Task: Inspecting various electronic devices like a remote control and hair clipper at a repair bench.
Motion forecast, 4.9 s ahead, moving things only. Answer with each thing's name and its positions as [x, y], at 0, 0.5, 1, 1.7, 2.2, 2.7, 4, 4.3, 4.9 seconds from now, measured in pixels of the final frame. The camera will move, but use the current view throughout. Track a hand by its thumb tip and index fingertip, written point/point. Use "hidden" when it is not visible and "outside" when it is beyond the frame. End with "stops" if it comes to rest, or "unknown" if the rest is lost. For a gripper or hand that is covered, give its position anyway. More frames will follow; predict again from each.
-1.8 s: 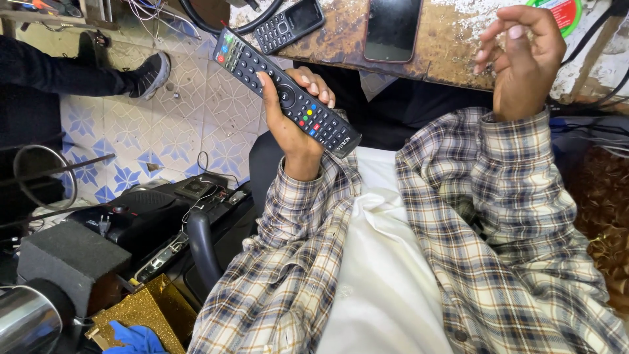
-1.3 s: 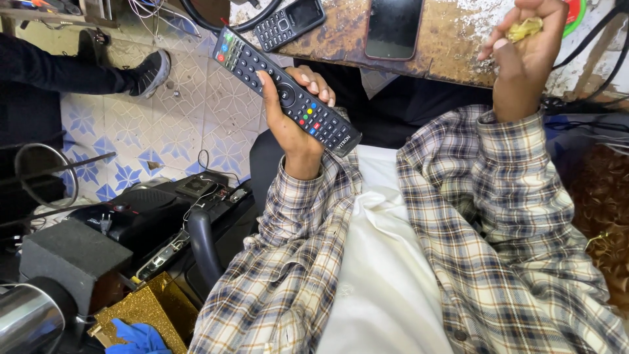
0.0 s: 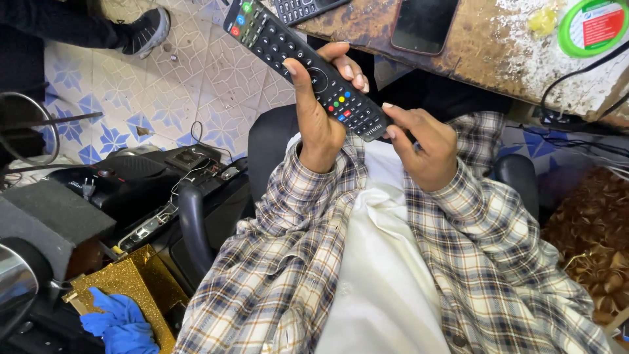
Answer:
black remote control: [307, 71] [301, 85] [301, 97] [285, 97] [288, 98] [284, 102] [281, 101] [293, 109] [297, 90]
left hand: [289, 65]/[345, 50] [269, 75]/[331, 76] [306, 89]/[327, 111] [286, 92]/[322, 110] [295, 104]/[330, 114] [310, 133]/[329, 116] [262, 100]/[315, 96] [280, 109]/[331, 103] [267, 88]/[326, 84]
right hand: [392, 127]/[388, 107] [358, 168]/[376, 160] [341, 185]/[360, 171] [348, 173]/[358, 163] [352, 170]/[361, 164] [353, 168]/[361, 159] [364, 148]/[372, 130] [368, 141]/[368, 136] [362, 150]/[370, 161]

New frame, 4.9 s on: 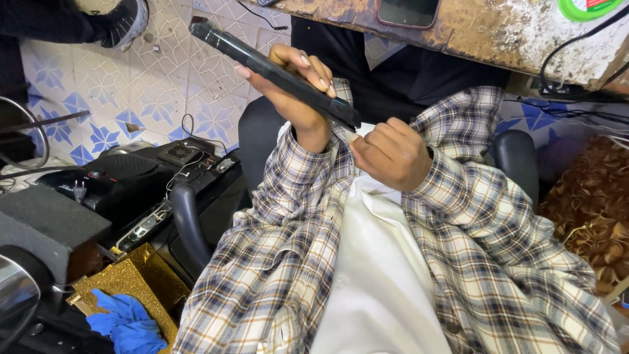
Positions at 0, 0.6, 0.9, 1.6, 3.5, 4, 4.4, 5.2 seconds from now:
black remote control: [277, 76] [315, 52] [295, 56] [235, 58] [286, 47] [285, 46] [291, 41] [397, 87]
small strip of clear tape: [351, 137] [393, 92] [378, 99] [336, 188] hidden hidden hidden hidden
left hand: [244, 76]/[307, 67] [315, 49]/[344, 25] [307, 39]/[331, 43] [230, 37]/[253, 35] [292, 31]/[308, 33] [294, 30]/[309, 32] [284, 32]/[320, 25] [371, 66]/[411, 127]
right hand: [351, 136]/[361, 147] [400, 90]/[400, 93] [385, 103]/[386, 105] [345, 187]/[350, 187] outside/[581, 7] outside/[577, 3] outside/[567, 8] [414, 100]/[405, 65]

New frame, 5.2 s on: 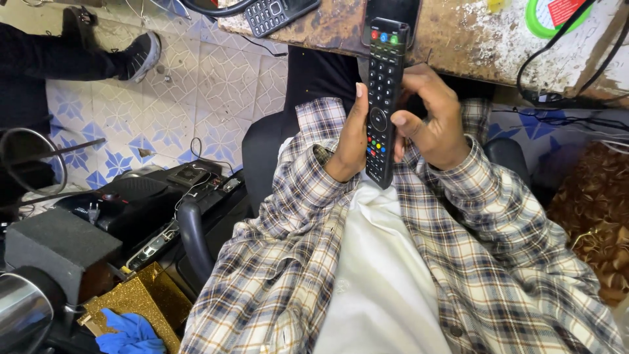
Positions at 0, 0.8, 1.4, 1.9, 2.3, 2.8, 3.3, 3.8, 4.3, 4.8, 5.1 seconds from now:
black remote control: [383, 103] [429, 88] [380, 108] [380, 117] [382, 122] [379, 121] [376, 118] [378, 111] [378, 117] [390, 136] [393, 153]
left hand: [359, 86]/[400, 140] [398, 117]/[390, 139] [369, 93]/[361, 56] [351, 85]/[357, 56] [357, 91]/[358, 55] [362, 93]/[366, 66] [372, 93]/[362, 77] [362, 94]/[366, 66] [341, 88]/[363, 65] [356, 103]/[377, 72] [375, 114]/[384, 75]
right hand: [397, 114]/[389, 84] [412, 88]/[424, 68] [370, 128]/[381, 93] [370, 125]/[373, 104] [373, 127]/[369, 109] [367, 129]/[370, 116] [364, 132]/[370, 113] [368, 129]/[376, 102] [366, 129]/[371, 113] [390, 134]/[368, 135] [403, 113]/[375, 163]

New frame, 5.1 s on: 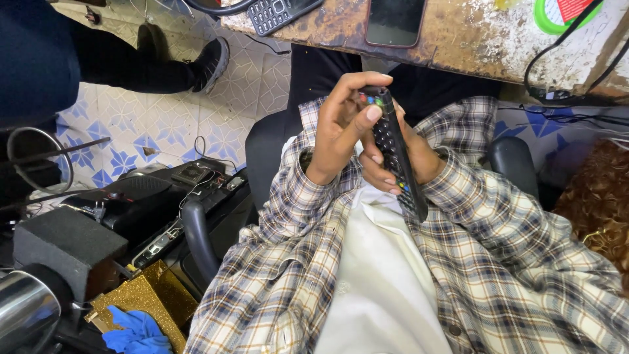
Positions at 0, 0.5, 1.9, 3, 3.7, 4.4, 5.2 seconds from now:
black remote control: [395, 152] [379, 138] [396, 139] [365, 151] [383, 172] [385, 164] [385, 152]
left hand: [377, 113]/[386, 73] [360, 92]/[365, 65] [358, 104]/[371, 67] [345, 106]/[381, 99] [364, 124]/[402, 129] [380, 136]/[382, 82] [390, 151]/[372, 87]
right hand: [405, 112]/[377, 162] [392, 129]/[359, 149] [421, 114]/[361, 151] [423, 112]/[414, 99] [401, 135]/[401, 137] [394, 124]/[405, 84] [400, 122]/[403, 85]

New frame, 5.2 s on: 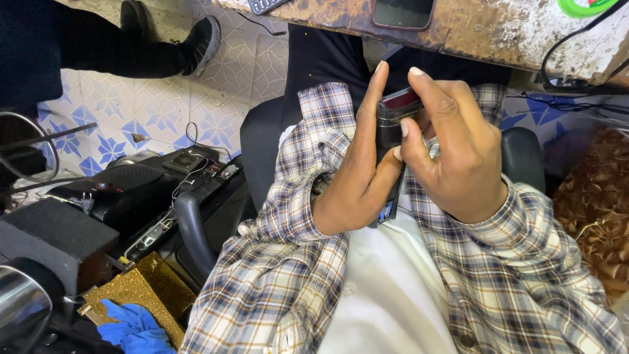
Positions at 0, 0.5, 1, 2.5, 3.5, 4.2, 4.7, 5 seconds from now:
black remote control: [392, 148] [396, 142] [398, 143] [376, 128] [393, 175] [389, 158] stops
left hand: [398, 146]/[381, 76] [399, 146]/[385, 79] [399, 151]/[386, 81] [337, 105]/[350, 77] [371, 140]/[395, 94] [361, 127]/[366, 76] [356, 124]/[359, 70] [355, 127]/[367, 69]
right hand: [410, 115]/[415, 75] [404, 118]/[413, 81] [422, 110]/[416, 85] [388, 135]/[371, 106] [404, 140]/[388, 204] [426, 137]/[360, 169] [425, 143]/[360, 161] [423, 143]/[368, 187]

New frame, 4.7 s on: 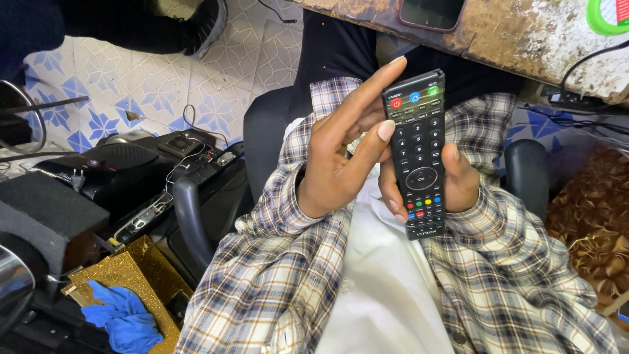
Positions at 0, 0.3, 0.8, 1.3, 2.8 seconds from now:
black remote control: [419, 155] [418, 159] [408, 153] [416, 165] [414, 167]
left hand: [387, 123]/[394, 67] [387, 126]/[402, 66] [375, 122]/[414, 61] [398, 143]/[429, 84] [397, 136]/[429, 81]
right hand: [451, 148]/[378, 161] [448, 148]/[383, 187] [453, 130]/[490, 99] [429, 138]/[451, 80] [432, 133]/[448, 76]

